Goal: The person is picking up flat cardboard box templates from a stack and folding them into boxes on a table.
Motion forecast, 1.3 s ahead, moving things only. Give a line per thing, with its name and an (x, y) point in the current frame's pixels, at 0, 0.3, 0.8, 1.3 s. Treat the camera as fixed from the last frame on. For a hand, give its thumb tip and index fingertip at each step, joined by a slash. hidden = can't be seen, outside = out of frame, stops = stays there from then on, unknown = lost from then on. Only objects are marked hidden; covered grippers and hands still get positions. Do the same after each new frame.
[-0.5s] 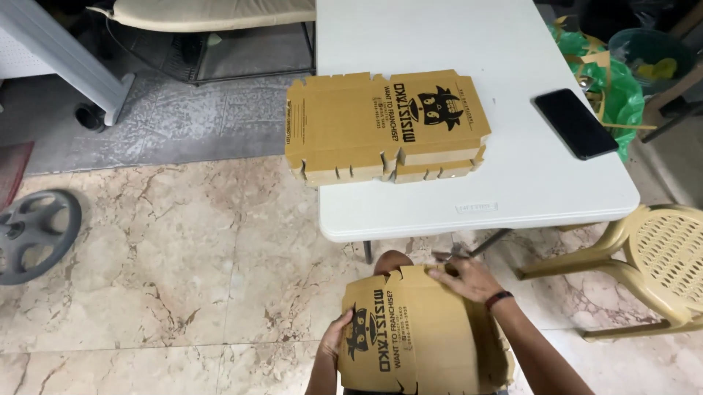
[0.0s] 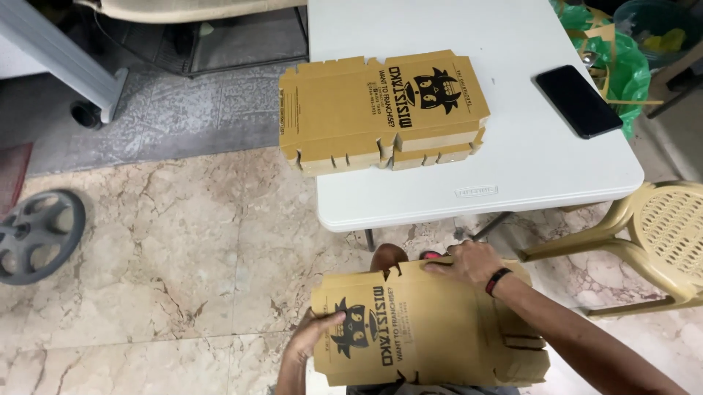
flat printed cardboard box template: (426, 324) (435, 330) (433, 339) (436, 352)
left hand: (345, 312)/(348, 306) (347, 330)/(356, 332) (347, 328)/(349, 320) (419, 277)/(412, 281)
right hand: (426, 269)/(464, 271) (434, 279)/(441, 265) (427, 282)/(449, 277) (410, 311)/(441, 297)

